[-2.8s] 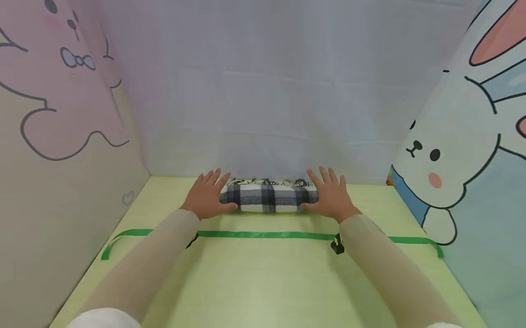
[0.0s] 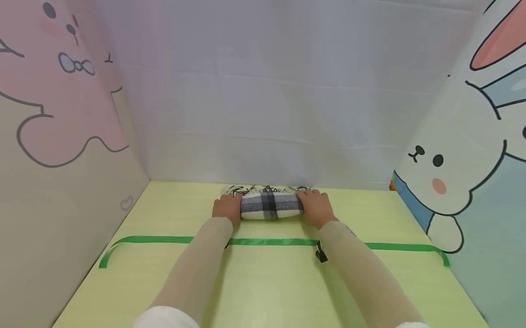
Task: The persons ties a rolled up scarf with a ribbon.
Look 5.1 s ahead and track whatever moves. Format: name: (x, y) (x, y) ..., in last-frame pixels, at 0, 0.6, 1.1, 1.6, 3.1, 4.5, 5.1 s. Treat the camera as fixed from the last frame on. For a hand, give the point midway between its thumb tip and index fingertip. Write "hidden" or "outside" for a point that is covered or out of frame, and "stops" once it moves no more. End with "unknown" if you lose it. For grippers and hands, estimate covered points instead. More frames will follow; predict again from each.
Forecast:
rolled plaid scarf: (270, 204) (267, 197) (268, 200) (272, 219) (274, 254) stops
left hand: (238, 204) (236, 194) (246, 180) (259, 184) (270, 207) (270, 206) (267, 202)
right hand: (299, 200) (296, 198) (283, 207) (267, 241) (258, 298) (254, 292) (254, 286)

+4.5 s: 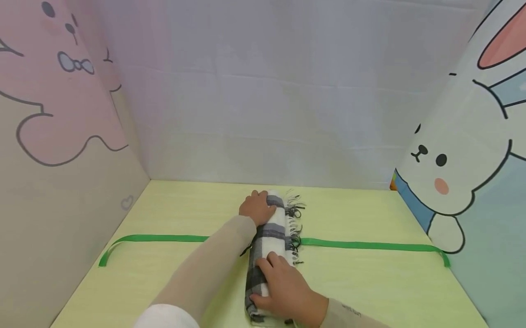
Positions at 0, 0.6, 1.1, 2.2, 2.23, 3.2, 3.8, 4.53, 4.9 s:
green ribbon: (306, 241) (306, 241) (306, 241) (306, 241) (306, 241) (245, 236) stops
left hand: (269, 200) (267, 195) (245, 204) (203, 233) (203, 233) (203, 233) (202, 231) (211, 224) (210, 225)
right hand: (251, 282) (251, 276) (283, 255) (326, 242) (326, 242) (328, 240) (334, 229) (320, 219) (318, 213)

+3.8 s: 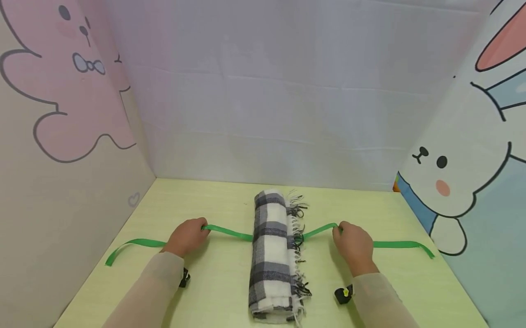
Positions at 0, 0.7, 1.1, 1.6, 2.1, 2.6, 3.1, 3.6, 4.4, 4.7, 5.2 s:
left hand: (206, 232) (215, 226) (214, 226) (216, 217) (223, 218) (239, 224) (232, 220) (234, 207) (215, 203) (225, 199) (248, 198)
right hand: (336, 231) (322, 221) (320, 215) (317, 216) (317, 215) (316, 215) (317, 215) (321, 214) (325, 210) (317, 205) (307, 199)

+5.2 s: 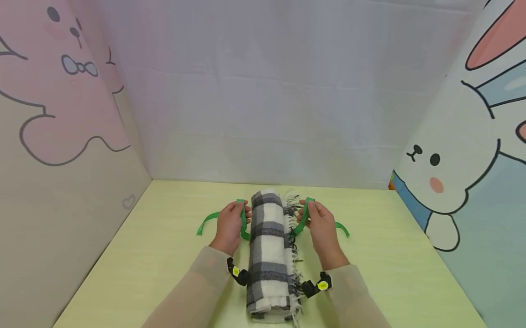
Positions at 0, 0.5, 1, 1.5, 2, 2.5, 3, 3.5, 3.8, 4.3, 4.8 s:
green ribbon: (246, 234) (258, 224) (271, 219) (267, 226) (273, 212) (273, 212) (269, 220) stops
left hand: (244, 202) (264, 208) (275, 217) (272, 214) (274, 208) (272, 202) (253, 202) (241, 208) (235, 207) (222, 209) (202, 204)
right hand: (302, 201) (288, 205) (271, 215) (268, 215) (272, 206) (281, 197) (296, 198) (296, 208) (299, 204) (318, 200) (333, 204)

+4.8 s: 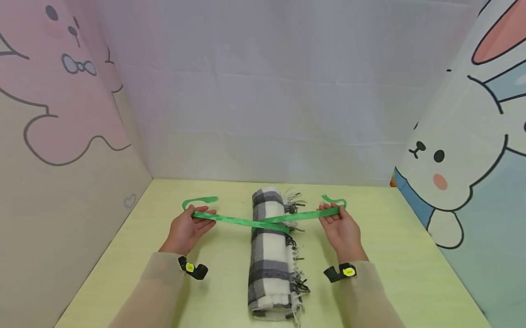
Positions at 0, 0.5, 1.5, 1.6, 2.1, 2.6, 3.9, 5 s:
left hand: (200, 206) (190, 214) (179, 224) (178, 225) (173, 228) (176, 228) (214, 240) (240, 224)
right hand: (337, 204) (351, 206) (353, 221) (354, 221) (359, 222) (356, 224) (362, 231) (298, 224)

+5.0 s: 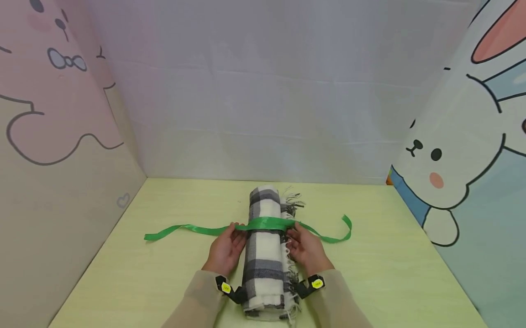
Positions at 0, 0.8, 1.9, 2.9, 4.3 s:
left hand: (235, 223) (231, 223) (229, 220) (220, 221) (251, 198)
right hand: (294, 223) (302, 222) (303, 212) (307, 217) (280, 211)

